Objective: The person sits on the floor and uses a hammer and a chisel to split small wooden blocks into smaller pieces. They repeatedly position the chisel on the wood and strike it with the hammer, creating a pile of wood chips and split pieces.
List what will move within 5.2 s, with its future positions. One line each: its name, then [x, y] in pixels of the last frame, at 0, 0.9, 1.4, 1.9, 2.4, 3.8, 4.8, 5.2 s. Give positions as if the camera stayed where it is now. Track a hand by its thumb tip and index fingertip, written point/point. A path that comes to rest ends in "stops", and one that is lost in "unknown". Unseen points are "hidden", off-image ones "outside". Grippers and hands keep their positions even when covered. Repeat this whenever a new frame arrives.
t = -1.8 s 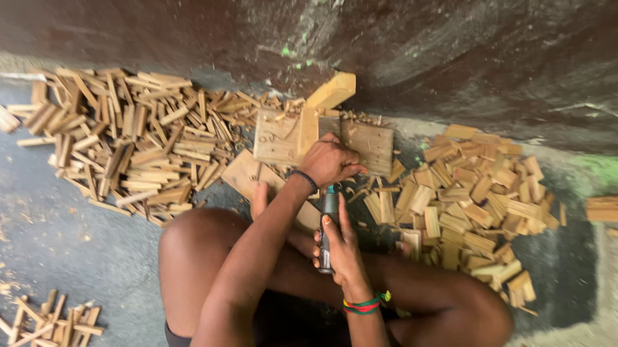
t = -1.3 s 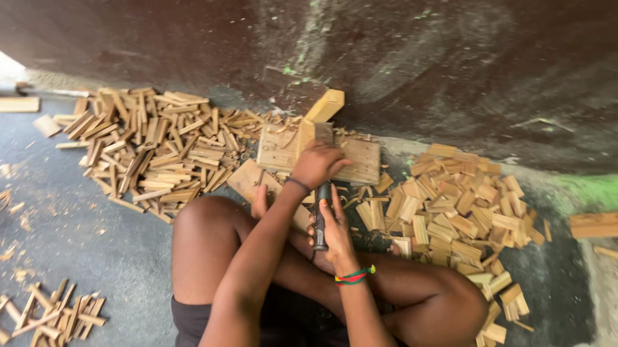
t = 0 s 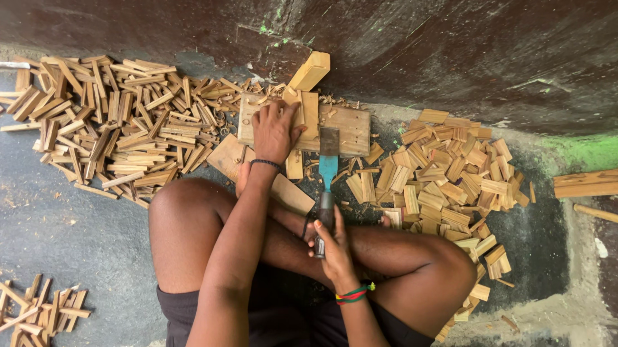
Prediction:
wide chisel with teal blade and dark handle: [326, 191] [337, 197] [324, 195] [322, 191] [317, 188] [335, 190] [316, 201] [319, 193]
left hand: [304, 127]/[296, 103] [322, 133]/[299, 92] [359, 188]/[344, 183] [352, 175]/[342, 174] [349, 172]/[339, 171] [369, 176]/[356, 173] [348, 185]/[334, 185] [350, 174]/[339, 175]
right hand: [316, 222]/[332, 202] [337, 232]/[348, 211] [336, 232]/[340, 210] [337, 227]/[338, 206] [322, 223]/[330, 202] [341, 225]/[348, 203] [324, 240]/[330, 216] [332, 231]/[335, 208]

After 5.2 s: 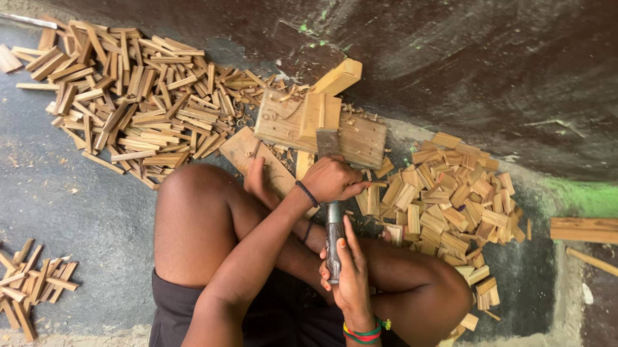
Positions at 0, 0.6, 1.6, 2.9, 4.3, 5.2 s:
wide chisel with teal blade and dark handle: [332, 200] [329, 195] [325, 190] [366, 173] [341, 199] [327, 198]
left hand: [368, 186]/[354, 185] [364, 180]/[350, 179] [358, 175]/[338, 174] [319, 132]/[314, 117] [369, 189]/[369, 165] [355, 182]/[337, 179]
right hand: [342, 240]/[345, 217] [343, 234]/[343, 211] [329, 227]/[336, 205] [364, 206]/[370, 188] [346, 237]/[352, 214] [332, 234]/[337, 213]

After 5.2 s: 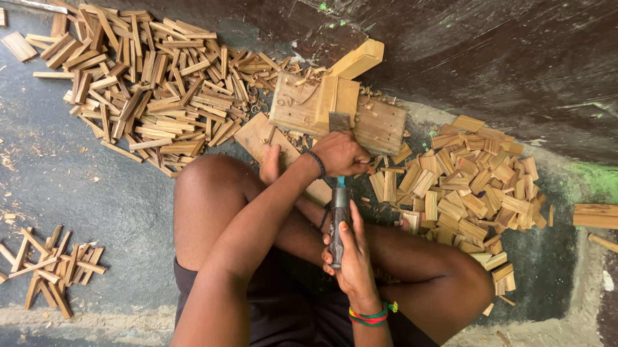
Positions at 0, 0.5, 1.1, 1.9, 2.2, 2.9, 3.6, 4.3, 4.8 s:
wide chisel with teal blade and dark handle: [340, 185] [349, 182] [339, 183] [338, 177] [338, 175] [334, 155] [335, 149] [330, 177] [333, 148]
left hand: [368, 169]/[350, 166] [372, 161]/[357, 159] [367, 164]/[348, 161] [368, 158]/[349, 156] [368, 157]/[349, 154] [364, 139]/[347, 139] [371, 137]/[359, 132] [364, 158]/[352, 157] [367, 135]/[350, 133]
right hand: [344, 222]/[350, 201] [361, 218]/[363, 195] [338, 222]/[346, 199] [339, 215]/[348, 193] [336, 213]/[347, 191] [332, 191]/[344, 172] [336, 181]/[344, 162] [331, 211]/[342, 191] [329, 183]/[340, 166]

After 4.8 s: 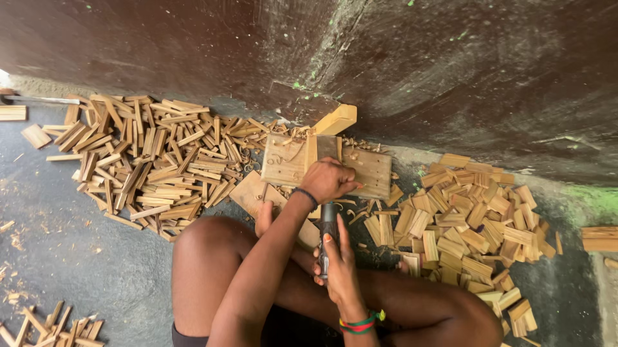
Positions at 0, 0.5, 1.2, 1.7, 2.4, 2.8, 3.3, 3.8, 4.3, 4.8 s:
wide chisel with teal blade and dark handle: [328, 202] [350, 203] [374, 225] [355, 225] [355, 227] [355, 226] [354, 229] [371, 229] [351, 240] [347, 239]
thin wooden stick: [315, 149] [315, 149] [320, 150] [324, 151] [319, 151] [318, 149] [317, 151] [328, 148] stops
left hand: [360, 187]/[344, 186] [350, 178]/[339, 176] [315, 156]/[319, 148] [321, 151]/[319, 150] [318, 169]/[312, 151] [314, 168]/[310, 153] [316, 168]/[306, 148] [352, 181]/[339, 138] [382, 230]/[364, 224] [375, 220]/[360, 219]
right hand: [327, 239]/[337, 219] [353, 241]/[359, 218] [374, 257]/[380, 238] [356, 259]/[365, 239] [357, 260]/[365, 239] [356, 258]/[365, 238] [353, 262]/[363, 240] [373, 265]/[381, 243] [361, 279]/[364, 253] [357, 278]/[360, 253]

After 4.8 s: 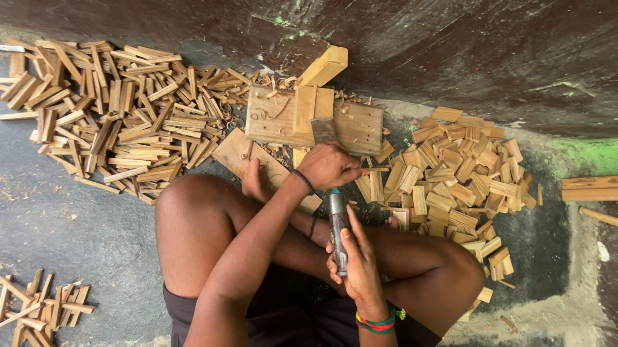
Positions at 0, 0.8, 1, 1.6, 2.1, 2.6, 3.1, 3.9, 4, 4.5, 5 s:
wide chisel with teal blade and dark handle: [335, 193] [327, 182] [327, 177] [324, 158] [349, 168] [351, 191] [362, 183] [350, 184] [346, 186] [340, 190] [361, 188]
left hand: [364, 173]/[349, 173] [357, 166]/[338, 163] [356, 162]/[339, 159] [353, 144]/[348, 141] [384, 154]/[370, 149] [341, 139]/[342, 133] [319, 114]/[303, 114] [327, 114]/[303, 113] [328, 118]/[304, 112] [306, 136]/[293, 105] [377, 194]/[376, 155]
right hand: [345, 231]/[348, 207] [326, 219]/[337, 196] [325, 214]/[337, 192] [321, 192]/[331, 172] [356, 206]/[359, 183] [356, 228]/[361, 205] [364, 214]/[369, 196] [349, 219]/[359, 199] [345, 220]/[356, 198] [340, 226]/[350, 202] [367, 225]/[373, 202]

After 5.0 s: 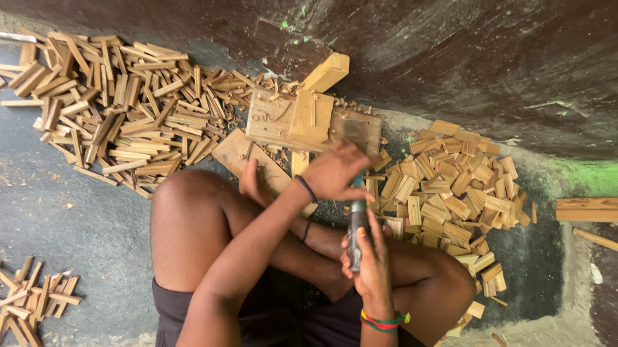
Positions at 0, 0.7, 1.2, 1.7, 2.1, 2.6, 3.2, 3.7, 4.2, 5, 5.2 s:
wide chisel with teal blade and dark handle: [357, 193] [332, 196] [328, 194] [324, 181] [323, 170] [312, 158] [362, 200] [356, 193] [357, 194] [351, 190] [350, 190]
thin wooden stick: [313, 109] [313, 109] [313, 109] [313, 109] [309, 107] [305, 105] [300, 102] [324, 125] [102, 200] hidden hidden
left hand: [372, 199]/[373, 161] [358, 185]/[350, 177] [354, 178]/[348, 175] [350, 168]/[336, 167] [347, 155]/[336, 155] [341, 142]/[335, 137] [302, 119]/[285, 113] [307, 129]/[304, 119] [92, 198]/[80, 194] [80, 164]/[69, 153] [138, 100]/[138, 92]
right hand: [362, 229]/[368, 208] [341, 232]/[344, 209] [333, 231]/[339, 209] [324, 216]/[333, 197] [321, 202]/[330, 184] [314, 186]/[320, 168] [353, 228]/[364, 213] [343, 220]/[357, 205] [342, 220]/[359, 204] [333, 216]/[352, 201] [333, 215]/[355, 202]

